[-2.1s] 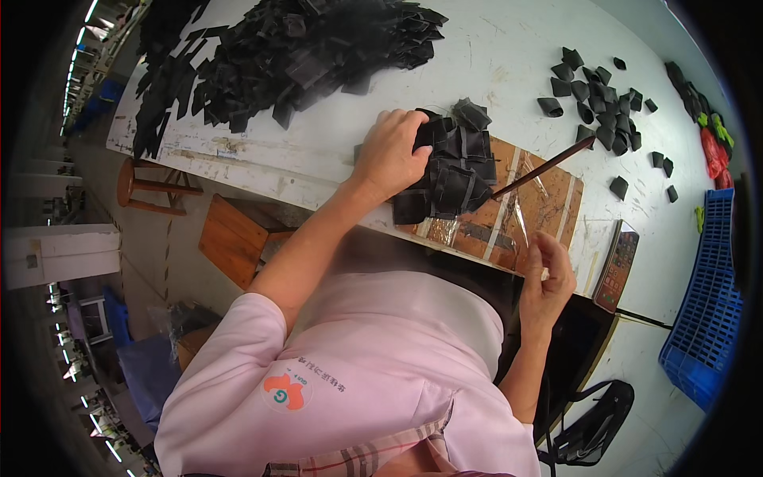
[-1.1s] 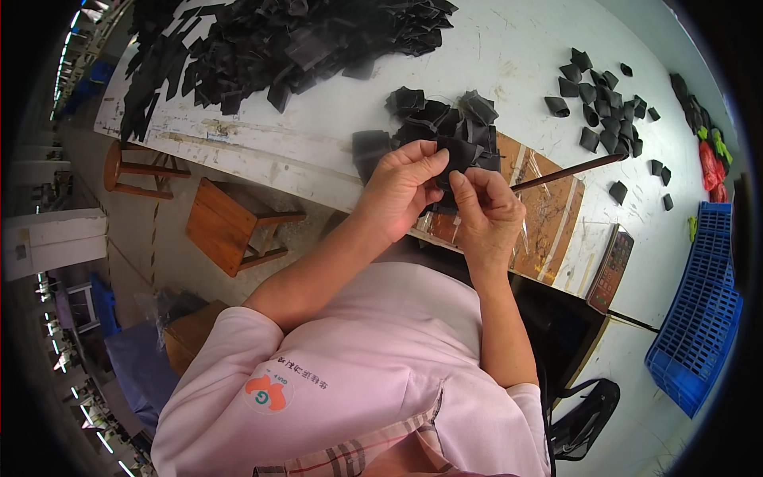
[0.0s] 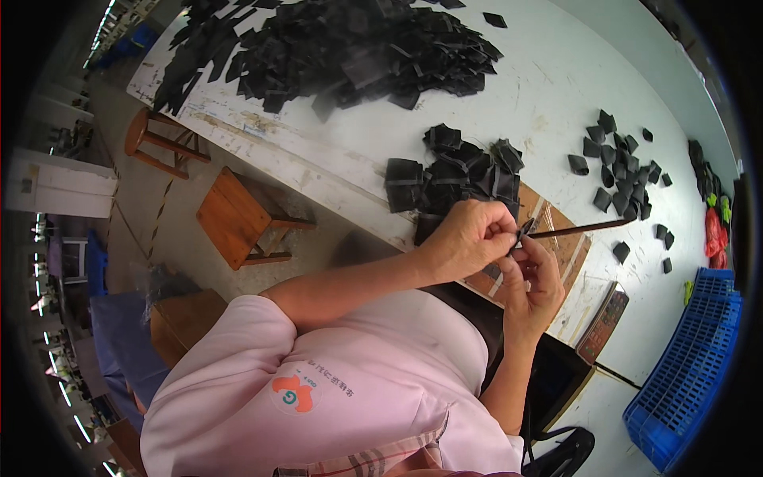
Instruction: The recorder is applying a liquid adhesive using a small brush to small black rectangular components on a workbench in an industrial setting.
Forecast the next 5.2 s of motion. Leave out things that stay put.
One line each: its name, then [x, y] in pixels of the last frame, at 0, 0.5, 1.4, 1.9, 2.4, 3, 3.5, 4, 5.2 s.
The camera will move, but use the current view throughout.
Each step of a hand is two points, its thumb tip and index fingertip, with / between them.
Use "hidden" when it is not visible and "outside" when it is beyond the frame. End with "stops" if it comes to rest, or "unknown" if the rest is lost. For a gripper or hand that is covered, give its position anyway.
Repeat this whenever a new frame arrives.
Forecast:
small black fabric sleeve: [522, 234] [524, 228] [586, 216] [586, 224] [591, 200] [685, 201] hidden hidden hidden
small black fabric sleeve: [507, 155] [507, 155] [507, 155] hidden hidden hidden [509, 156] [541, 214] [556, 243]
left hand: [511, 240]/[507, 241] [508, 231]/[510, 222] [572, 189]/[585, 186] [588, 207]/[597, 165] [577, 163]/[586, 169] [526, 143]/[528, 143] [502, 149]/[489, 139] [504, 207]/[501, 206] [525, 248]/[536, 237]
right hand: [501, 259]/[523, 240] [521, 246]/[527, 238] [610, 205]/[589, 221] [603, 207]/[585, 218] [592, 221]/[602, 220] [683, 214]/[662, 205] [566, 254]/[546, 258] [533, 239]/[528, 228] [529, 254]/[541, 251]

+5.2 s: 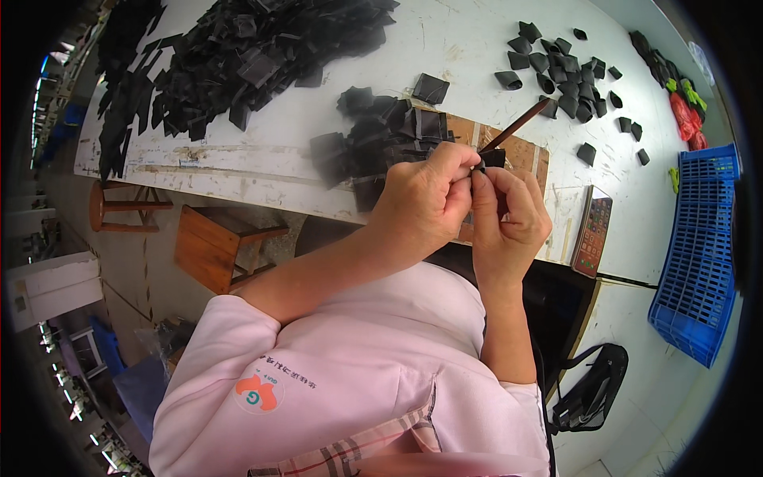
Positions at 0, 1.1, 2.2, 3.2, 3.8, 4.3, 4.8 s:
small black fabric sleeve: [488, 161] [514, 126] [509, 103] [524, 113] [554, 131] [505, 169] [493, 173]
left hand: [464, 179]/[470, 163] [489, 115]/[493, 98] [464, 73]/[480, 75] [517, 112]/[525, 106] [501, 162]/[498, 114] [492, 179]/[486, 179] [470, 181]/[461, 185]
right hand: [472, 183]/[484, 176] [530, 109]/[518, 136] [521, 135]/[527, 128] [517, 132]/[521, 130] [563, 161]/[548, 174] [507, 191]/[521, 187] [508, 193]/[514, 186]

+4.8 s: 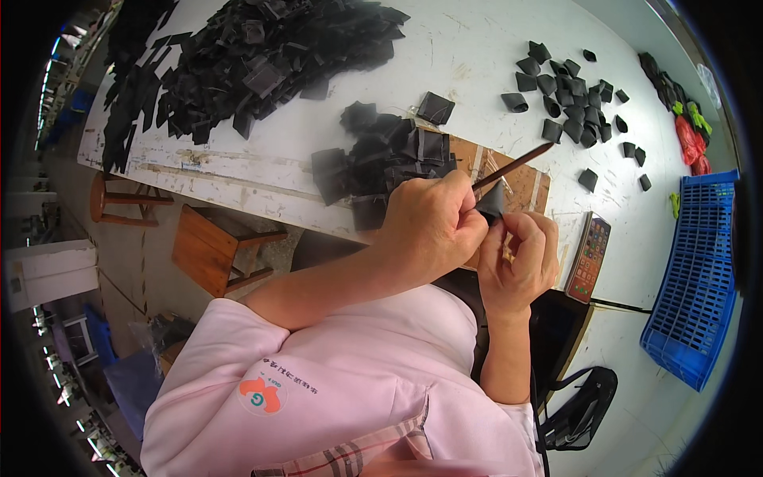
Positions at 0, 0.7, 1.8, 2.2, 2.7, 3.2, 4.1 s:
small black fabric sleeve: [435, 109] [429, 98] [478, 235] [475, 212] [476, 217] [496, 207] [515, 149]
left hand: [468, 209]/[459, 212] [422, 92]/[415, 89] [466, 224]/[469, 225] [469, 221]/[465, 219] [479, 210]/[474, 205] [478, 190]/[486, 187] [472, 133]/[498, 128]
right hand: [505, 222]/[512, 217] [557, 188]/[554, 182] [489, 212]/[480, 217] [481, 221]/[496, 208] [491, 220]/[496, 209] [528, 201]/[520, 214] [542, 121]/[536, 164]

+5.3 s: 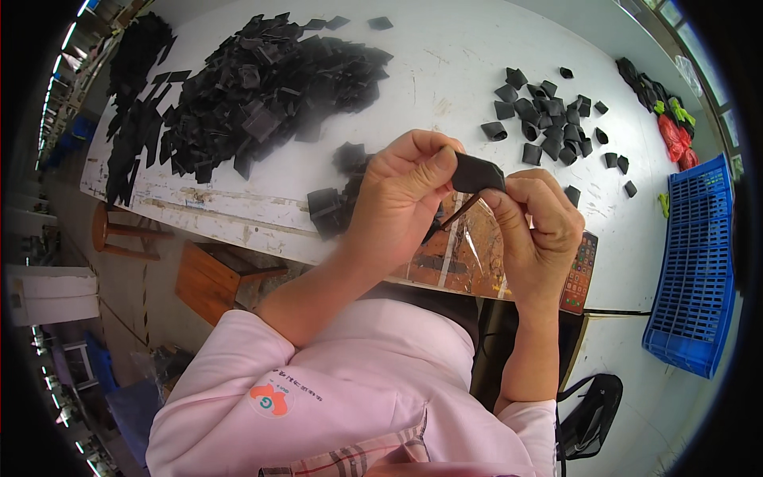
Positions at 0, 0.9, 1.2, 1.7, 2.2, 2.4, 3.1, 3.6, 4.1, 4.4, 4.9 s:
small black fabric sleeve: [349, 157] [350, 157] [347, 139] [376, 171] [397, 181] [397, 186] [400, 184] [430, 204] [467, 222] [485, 175] [486, 190]
left hand: [444, 156]/[453, 152] [341, 148]/[334, 145] [339, 126]/[336, 122] [358, 156]/[360, 154] [376, 170]/[381, 171] [379, 179]/[384, 179] [399, 201]/[395, 202] [418, 196]/[415, 188] [450, 207]/[458, 196] [459, 155]/[482, 151] [472, 173]/[474, 140]
right hand: [490, 193]/[498, 193] [477, 224]/[468, 230] [418, 230]/[420, 227] [386, 158]/[387, 159] [412, 165]/[404, 168] [410, 172]/[402, 174] [412, 201]/[414, 196] [437, 209]/[441, 207] [497, 215]/[482, 232] [508, 162]/[494, 184] [513, 166]/[506, 180]

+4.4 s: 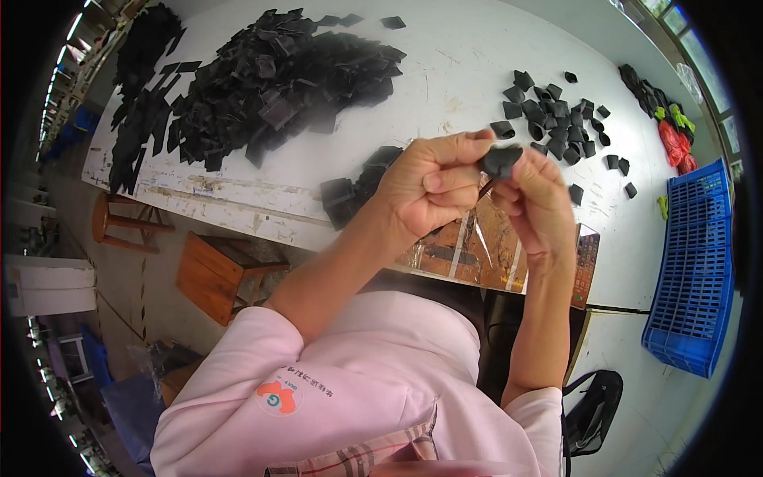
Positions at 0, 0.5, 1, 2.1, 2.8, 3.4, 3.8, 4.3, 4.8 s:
small black fabric sleeve: [502, 161] [502, 176] [507, 162] [522, 169] [515, 167] hidden hidden hidden hidden
small black fabric sleeve: hidden hidden hidden hidden hidden [334, 194] [362, 197] [461, 221] [451, 236]
left hand: [477, 143]/[499, 139] [490, 159]/[490, 130] [492, 126]/[497, 119] [503, 160]/[511, 154] [502, 154]/[507, 153] [326, 183]/[318, 170] [367, 182]/[373, 181] [450, 238]/[445, 232] [444, 231]/[439, 232]
right hand: [523, 150]/[510, 170] [526, 155]/[518, 169] [495, 174]/[517, 165] [509, 180]/[513, 176] [511, 177]/[515, 171] [561, 153]/[549, 151] [429, 217]/[438, 201] [472, 211]/[459, 207] [460, 215]/[454, 213]

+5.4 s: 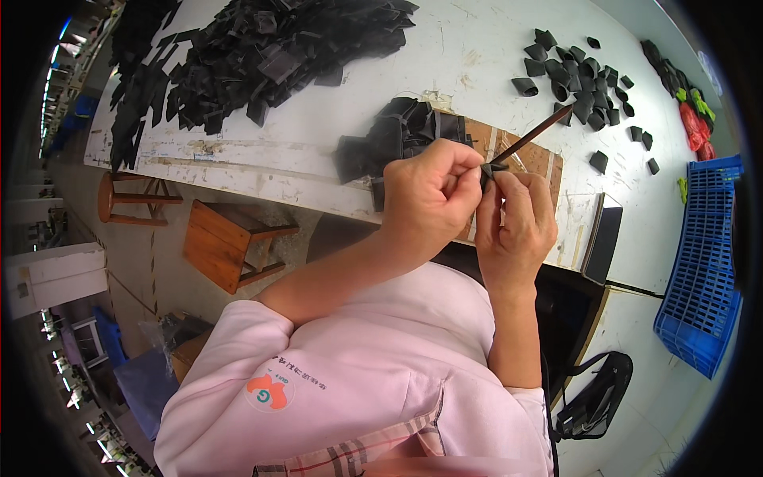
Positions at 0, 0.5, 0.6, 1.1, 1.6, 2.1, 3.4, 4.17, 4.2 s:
small black fabric sleeve: [491, 172] [523, 173] [589, 150] [558, 122] [528, 127] [544, 138] hidden hidden hidden
left hand: [474, 171]/[476, 167] [493, 127]/[502, 120] [467, 71]/[484, 66] [536, 102]/[529, 95] [496, 98]/[513, 95] [554, 140]/[564, 113] [354, 139]/[344, 123] [328, 181]/[334, 175] [331, 180]/[335, 174]
right hand: [493, 186]/[498, 177] [562, 157]/[545, 178] [611, 133]/[587, 147] [596, 107]/[564, 117] [551, 104]/[546, 139] [542, 146]/[563, 122] [604, 129]/[586, 124] [420, 209]/[425, 213] [419, 209]/[424, 213]

